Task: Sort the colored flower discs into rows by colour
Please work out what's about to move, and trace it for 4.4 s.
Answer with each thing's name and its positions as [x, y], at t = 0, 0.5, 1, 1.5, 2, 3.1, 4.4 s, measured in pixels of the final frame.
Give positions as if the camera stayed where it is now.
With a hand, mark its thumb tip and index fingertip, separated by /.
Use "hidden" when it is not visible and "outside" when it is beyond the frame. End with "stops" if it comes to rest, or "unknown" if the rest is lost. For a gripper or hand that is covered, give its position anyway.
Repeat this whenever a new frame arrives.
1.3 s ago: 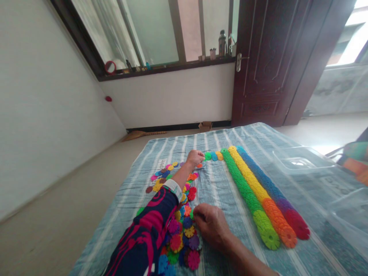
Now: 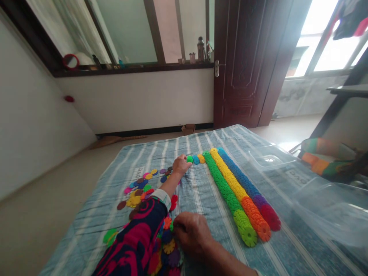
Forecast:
left hand: [190, 163]/[187, 160] [191, 164]/[189, 160] [192, 164]/[190, 158] [192, 164]/[191, 159] [182, 174]/[183, 174] [146, 225]/[147, 216] [147, 228]/[149, 224]
right hand: [179, 228]/[174, 230] [180, 229]/[174, 231] [180, 228]/[175, 232] [180, 228]/[176, 232] [181, 230]/[176, 234] [183, 233]/[180, 236] [183, 234]/[180, 234]

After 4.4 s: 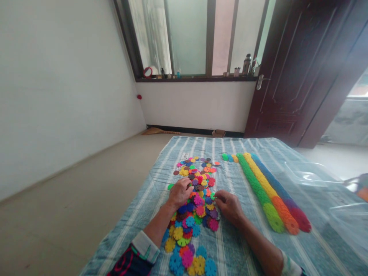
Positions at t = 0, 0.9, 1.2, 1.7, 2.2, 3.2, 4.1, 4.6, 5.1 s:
green flower disc: [213, 195] [213, 195] [213, 195] [213, 195] [216, 194] [225, 155] stops
left hand: [192, 187]/[193, 186] [192, 186]/[193, 186] [192, 186]/[194, 185] [190, 185]/[194, 185] [192, 183]/[194, 183] [184, 178]/[184, 177] stops
right hand: [217, 200]/[214, 200] [218, 200]/[215, 200] [218, 200]/[215, 201] [221, 196]/[219, 191] [215, 199]/[214, 194] [228, 157]/[226, 158] [228, 159]/[227, 156] [227, 160]/[227, 157] [217, 163]/[216, 162]

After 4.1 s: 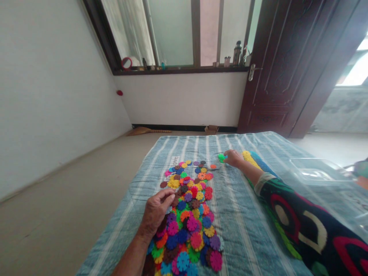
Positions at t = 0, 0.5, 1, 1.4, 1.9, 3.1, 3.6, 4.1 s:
green flower disc: hidden hidden hidden hidden [193, 168] [222, 157] [224, 159] [224, 159]
right hand: [225, 161]/[224, 156] [225, 161]/[224, 158] [214, 167]/[212, 165] [183, 174]/[187, 173] [197, 166]/[195, 167] [225, 162]/[224, 162] [212, 202]/[210, 200] [210, 214]/[208, 213]

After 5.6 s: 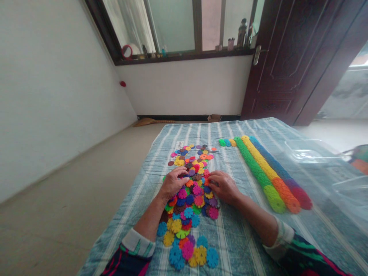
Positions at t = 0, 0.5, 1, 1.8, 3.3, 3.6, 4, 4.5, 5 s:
orange flower disc: [204, 156] [204, 156] [204, 156] [204, 156] [203, 157] [204, 156] [246, 160] [294, 200] [292, 200]
left hand: [188, 178]/[189, 176] [187, 176]/[189, 174] [185, 176]/[188, 172] [184, 175]/[188, 171] [183, 176]/[188, 172] [183, 175]/[187, 171] stops
right hand: [209, 185]/[207, 184] [209, 184]/[207, 184] [209, 184]/[207, 184] [208, 183]/[207, 183] [204, 159]/[204, 162] [204, 156]/[204, 160] [249, 156]/[247, 159] [296, 198]/[296, 204] [296, 200]/[291, 198]

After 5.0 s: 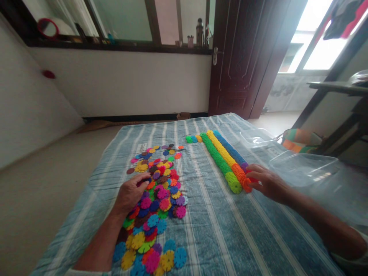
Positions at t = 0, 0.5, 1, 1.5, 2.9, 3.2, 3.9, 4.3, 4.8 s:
left hand: [148, 181]/[151, 177] [148, 184]/[152, 179] [148, 185]/[153, 180] [147, 184]/[152, 180] [148, 185]/[153, 181] [150, 184]/[154, 181] [156, 177]/[155, 178] [158, 181]/[160, 180] [161, 182]/[162, 180]
right hand: [249, 183]/[247, 182] [250, 189]/[247, 187] [202, 212]/[203, 216] [157, 204]/[159, 191] [172, 181]/[169, 179] [169, 183]/[169, 181] [177, 174]/[177, 176] [175, 174]/[175, 176] [172, 175]/[173, 177]

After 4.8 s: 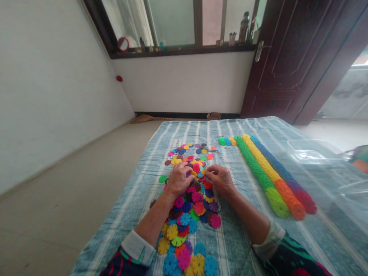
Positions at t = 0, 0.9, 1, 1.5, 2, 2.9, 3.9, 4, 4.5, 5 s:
yellow flower disc: [201, 174] [200, 171] [207, 166] [232, 138] [232, 139] stops
left hand: [193, 176]/[194, 174] [199, 172]/[200, 174] [197, 171]/[197, 172] [174, 164]/[174, 165] [175, 166]/[175, 166] [176, 167]/[177, 169] [178, 169]/[179, 171] [178, 169]/[180, 171] stops
right hand: [205, 172]/[205, 174] [202, 172]/[200, 176] [207, 166]/[206, 170] [234, 141]/[232, 141] [234, 142]/[232, 141] [235, 144]/[230, 137] [216, 153]/[213, 151] [207, 158]/[204, 156] [198, 167]/[196, 164] [202, 164]/[200, 164]

